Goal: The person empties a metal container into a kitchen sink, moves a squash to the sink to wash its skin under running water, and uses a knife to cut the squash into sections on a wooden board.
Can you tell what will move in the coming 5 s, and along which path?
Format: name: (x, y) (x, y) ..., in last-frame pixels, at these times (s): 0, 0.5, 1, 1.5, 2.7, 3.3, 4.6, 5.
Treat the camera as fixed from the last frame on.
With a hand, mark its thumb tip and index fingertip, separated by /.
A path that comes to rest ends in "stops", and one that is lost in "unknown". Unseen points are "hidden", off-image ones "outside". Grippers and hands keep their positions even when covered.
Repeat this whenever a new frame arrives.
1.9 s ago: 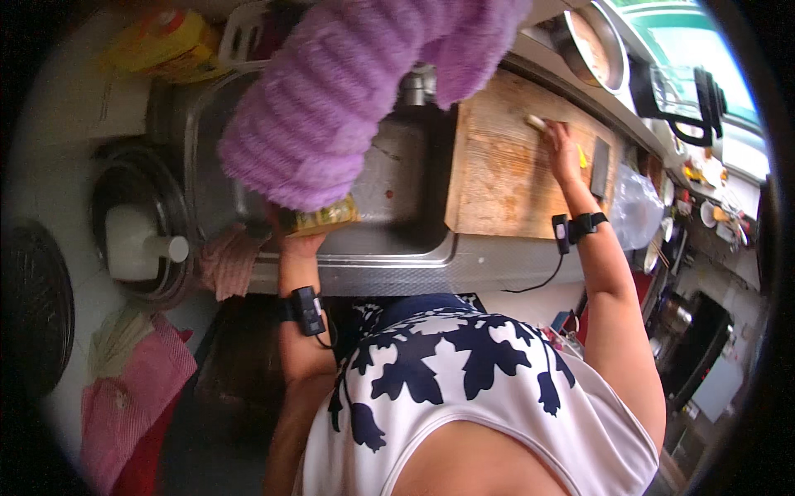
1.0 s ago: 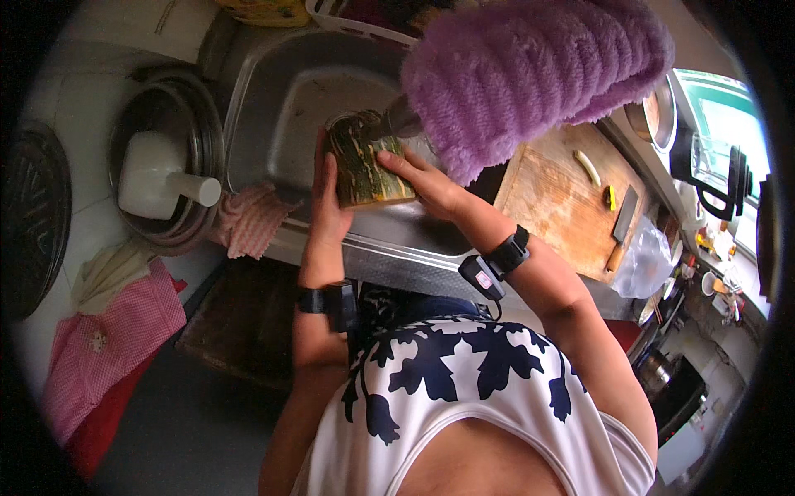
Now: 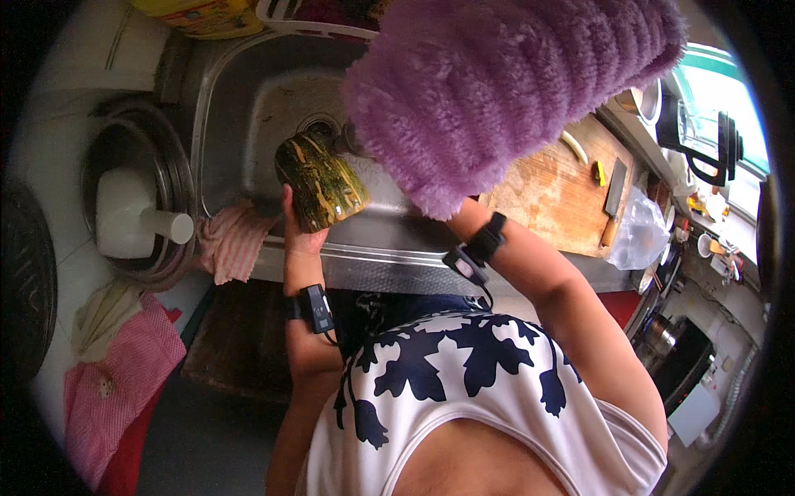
green and yellow squash: (320, 184) (315, 185) (311, 187) (312, 182) (329, 177) (309, 153) (340, 171) (333, 173)
left hand: (280, 187)/(309, 165) (279, 199)/(300, 182) (274, 183)/(303, 162) (279, 183)/(305, 160) (295, 180)/(317, 159) (295, 157)/(284, 139) (276, 145)/(316, 129) (275, 157)/(295, 147)
right hand: (372, 162)/(372, 144) (399, 167)/(397, 163) (520, 138)/(518, 140) (554, 62)/(551, 63) (349, 172)/(342, 157) (348, 196)/(340, 145) (380, 141)/(347, 172) (366, 137)/(341, 156)

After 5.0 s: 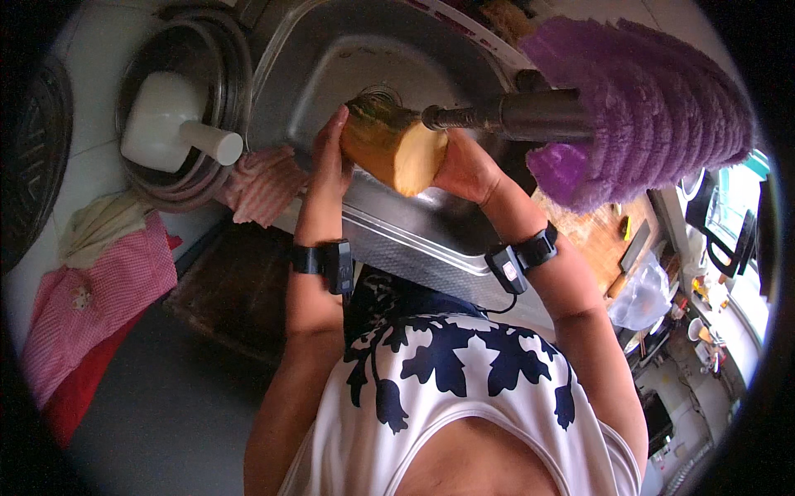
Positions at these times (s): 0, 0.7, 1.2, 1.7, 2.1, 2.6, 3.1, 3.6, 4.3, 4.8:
green and yellow squash: (393, 144) (402, 136) (407, 143) (409, 141) (398, 150) (404, 164) (382, 150) (445, 190) (570, 231) (578, 259)
left hand: (341, 109)/(361, 107) (377, 148)/(360, 92) (371, 130)/(368, 99) (385, 142)/(372, 105) (361, 157)/(369, 143) (386, 167)/(395, 143) (342, 135)/(385, 129) (408, 170)/(443, 180) (537, 284)/(547, 249) (577, 297)/(588, 216)
right hand: (438, 120)/(405, 131) (446, 111)/(403, 121) (448, 124)/(403, 129) (455, 124)/(416, 128) (445, 109)/(420, 103) (450, 113)/(422, 110) (518, 143)/(526, 132) (475, 195)/(483, 144) (602, 236)/(580, 206) (594, 244)/(576, 233)

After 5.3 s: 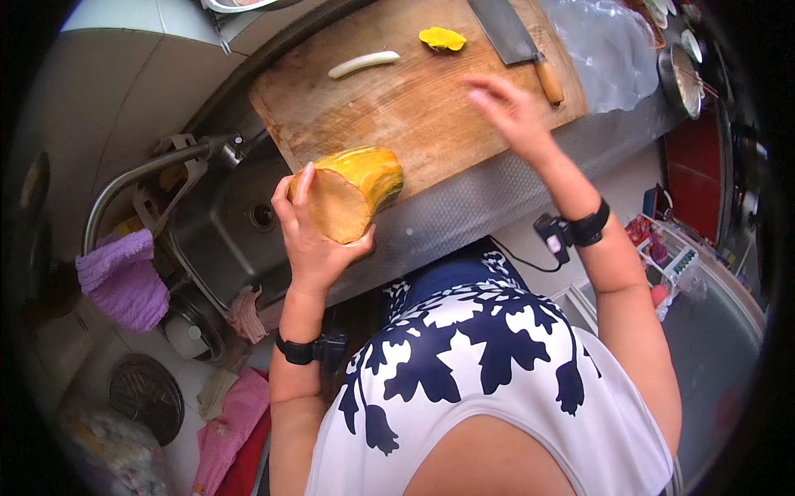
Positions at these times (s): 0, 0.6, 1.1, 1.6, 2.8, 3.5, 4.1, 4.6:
green and yellow squash: (350, 190) (361, 195) (366, 191) (360, 186) (360, 189) (334, 213) stops
cleaver with wooden handle: (509, 33) (524, 55) (391, 164) (375, 159) (361, 147) (458, 121) (448, 101) (448, 101)
left hand: (368, 227)/(311, 166) (384, 231)/(320, 179) (395, 220)/(325, 177) (388, 212)/(311, 173) (384, 217)/(309, 180) (350, 256)/(278, 227) (340, 254)/(277, 226) (343, 254)/(284, 225)
right hand: (475, 99)/(468, 82) (532, 72)/(531, 68) (455, 194)/(444, 173) (439, 188)/(425, 162) (417, 173)/(415, 164) (482, 151)/(480, 147) (411, 145)/(396, 136) (401, 139)/(395, 132)

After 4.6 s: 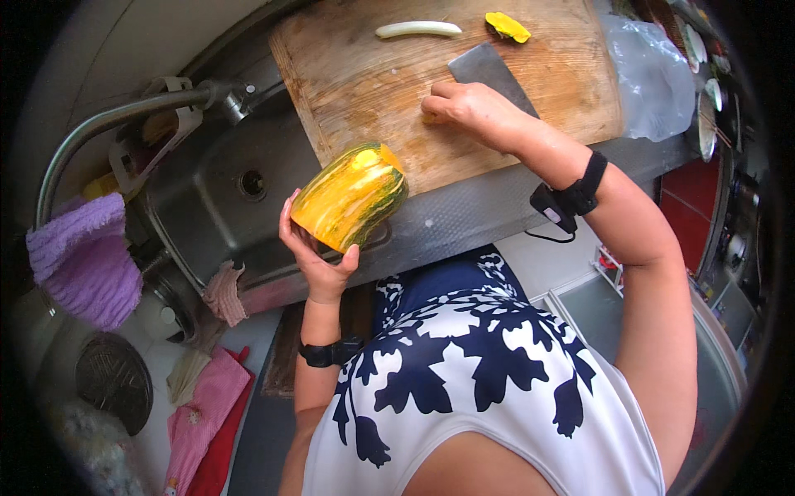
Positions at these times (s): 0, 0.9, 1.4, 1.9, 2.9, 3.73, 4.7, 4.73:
green and yellow squash: (350, 196) (355, 193) (352, 190) (349, 188) (352, 199) (353, 184) (390, 124) (395, 124)
cleaver with wooden handle: (497, 83) (497, 83) (497, 83) (497, 83) (497, 83) (505, 100) (505, 115) (505, 115)
yellow squash end slice: (507, 27) (507, 27) (507, 27) (504, 19) (275, 158) (255, 183) stops
tiny yellow squash trimming: (429, 112) (446, 112) (440, 119) (499, 34) (220, 194) hidden hidden hidden
left hand: (360, 245)/(289, 202) (364, 230)/(297, 193) (364, 226)/(298, 191) (354, 227)/(293, 191) (373, 219)/(293, 192) (370, 218)/(284, 179) (350, 126)/(324, 111) (354, 127)/(329, 110)
right hand: (442, 121)/(436, 112) (447, 116)/(447, 111) (451, 119)/(446, 111) (498, 44)/(494, 40) (249, 208)/(214, 174) (534, 138)/(544, 107) (535, 154)/(532, 137) (536, 155)/(535, 137)

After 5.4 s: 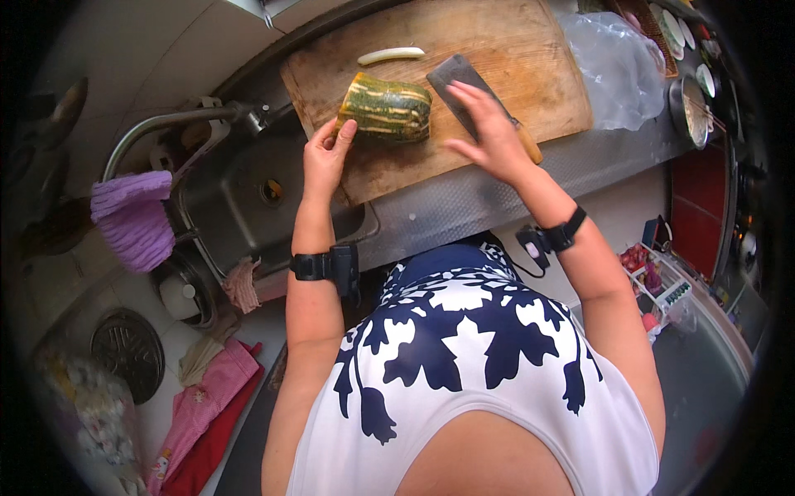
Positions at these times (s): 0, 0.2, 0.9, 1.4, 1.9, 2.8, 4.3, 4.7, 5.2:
green and yellow squash: (386, 109) (387, 94) (289, 176) (303, 205) (311, 218) (348, 160) (344, 161) (349, 161) (352, 157)
cleaver with wooden handle: (470, 97) (470, 97) (470, 97) (470, 97) (470, 97) (470, 97) (387, 151) (388, 146) (377, 137)
left hand: (352, 126)/(347, 121) (347, 120)/(343, 115) (225, 221)/(246, 165) (236, 228)/(268, 173) (249, 238)/(278, 189) (313, 153)/(315, 143) (397, 189)/(370, 163) (401, 184)/(376, 157) (400, 172)/(380, 149)
right hand: (450, 141)/(457, 91) (403, 129)/(406, 64) (338, 182)/(318, 132) (352, 217)/(328, 171) (346, 200)/(334, 190) (391, 191)/(380, 137) (443, 192)/(417, 158) (438, 186)/(435, 174) (424, 175)/(421, 162)

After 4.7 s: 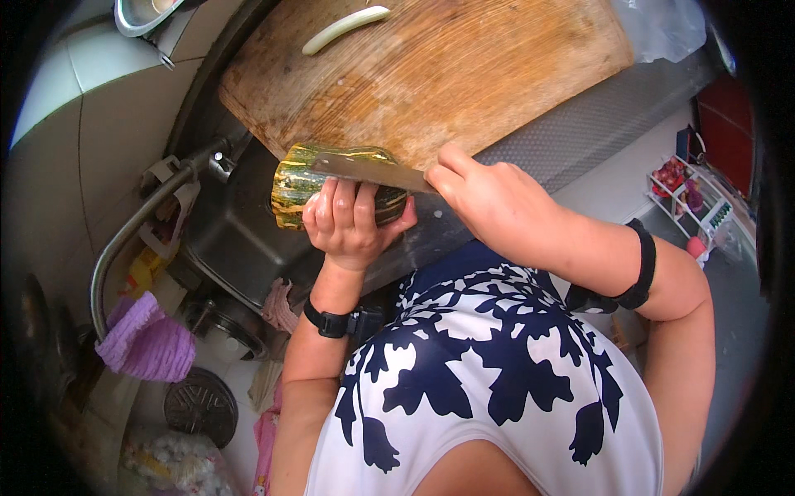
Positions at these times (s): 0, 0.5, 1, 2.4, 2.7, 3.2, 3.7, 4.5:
green and yellow squash: (338, 186) (339, 181) (340, 187) (331, 191) (331, 191) (331, 191) (331, 191) (336, 157)
cleaver with wooden handle: (376, 172) (359, 159) (430, 77) (525, 44) (541, 66) (523, 78) (486, 94) (425, 114)
oval yellow squash trimming: hidden hidden (388, 108) (388, 108) (388, 108) (380, 79) (252, 238) hidden
left hand: (411, 197)/(368, 179) (406, 185)/(370, 168) (409, 200)/(375, 178) (387, 157)/(365, 137) (391, 129)/(364, 118) (394, 103)/(380, 87) (259, 261)/(239, 246) (323, 171)/(296, 169)
right hand: (458, 202)/(451, 186) (436, 185)/(428, 169) (461, 121)/(463, 111) (532, 71)/(529, 70) (547, 93)/(543, 90) (531, 108)/(526, 102) (505, 120)/(500, 114) (480, 143)/(466, 126)

